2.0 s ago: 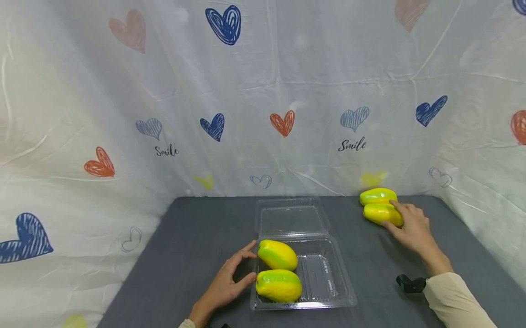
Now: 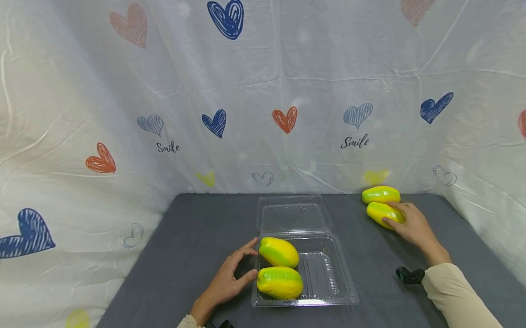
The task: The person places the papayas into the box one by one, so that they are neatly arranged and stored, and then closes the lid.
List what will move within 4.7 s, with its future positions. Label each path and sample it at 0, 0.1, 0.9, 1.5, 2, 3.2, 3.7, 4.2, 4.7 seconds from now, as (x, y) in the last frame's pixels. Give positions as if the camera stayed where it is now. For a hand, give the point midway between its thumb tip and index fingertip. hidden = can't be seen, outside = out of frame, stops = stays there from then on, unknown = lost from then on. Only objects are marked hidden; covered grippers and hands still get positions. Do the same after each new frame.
yellow-green papaya: (385, 215) (386, 215) (379, 214) (360, 212) (346, 218) (329, 235) (318, 248) (314, 252) (313, 252)
right hand: (384, 211) (384, 211) (377, 210) (360, 209) (347, 215) (330, 232) (318, 245) (314, 251) (314, 253)

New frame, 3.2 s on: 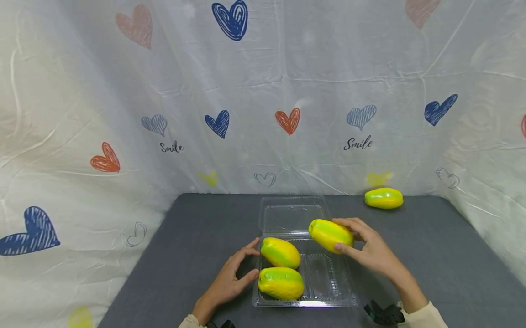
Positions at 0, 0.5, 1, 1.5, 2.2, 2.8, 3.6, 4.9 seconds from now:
yellow-green papaya: (331, 236) (320, 249) (316, 253) (315, 254) (315, 254) (316, 258) (316, 253) (315, 253)
right hand: (332, 233) (320, 246) (316, 252) (315, 254) (315, 251) (314, 254) (317, 245) (354, 221)

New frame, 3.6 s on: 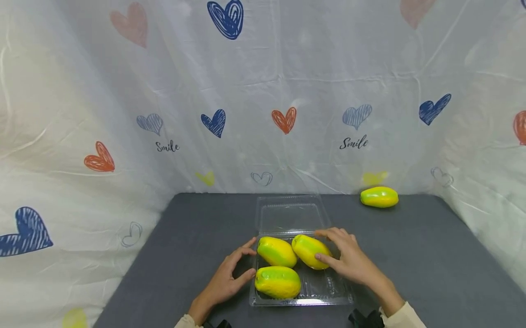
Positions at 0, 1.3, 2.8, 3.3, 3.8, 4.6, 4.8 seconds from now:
right hand: (313, 244) (350, 220) (378, 202) (381, 199) stops

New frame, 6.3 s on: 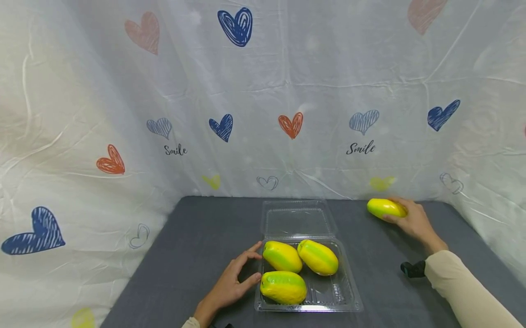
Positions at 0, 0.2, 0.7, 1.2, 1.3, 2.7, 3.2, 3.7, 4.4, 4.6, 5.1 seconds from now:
yellow-green papaya: (387, 210) (386, 211) (381, 213) (370, 214) (368, 214) (344, 229) (338, 235) (330, 252) (322, 273) (321, 281) (323, 284)
right hand: (384, 207) (383, 207) (380, 208) (372, 209) (370, 210) (345, 226) (341, 233) (332, 249) (323, 269) (322, 275) (323, 278)

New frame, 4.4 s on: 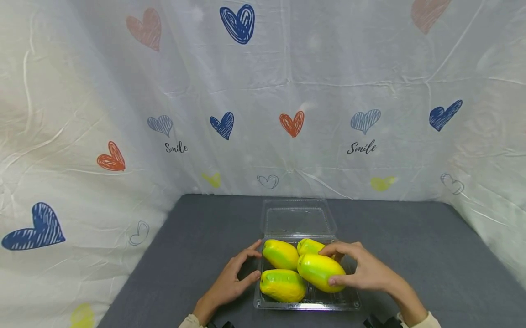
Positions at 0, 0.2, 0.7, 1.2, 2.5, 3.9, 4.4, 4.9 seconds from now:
yellow-green papaya: (321, 272) (321, 280) stops
right hand: (323, 268) (321, 274) (322, 277) (326, 273) (333, 225) (330, 214) (332, 214) (336, 220)

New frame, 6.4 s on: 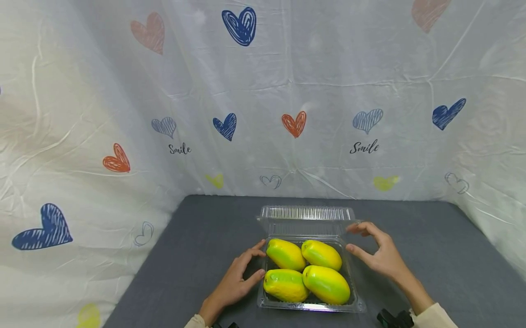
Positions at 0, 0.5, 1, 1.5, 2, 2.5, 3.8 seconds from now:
left hand: (265, 264) (264, 262) (264, 260) (261, 259) (259, 256) (259, 259) (258, 275)
right hand: (346, 239) (348, 245) (347, 256) (348, 258) (347, 260) (350, 261) (346, 265)

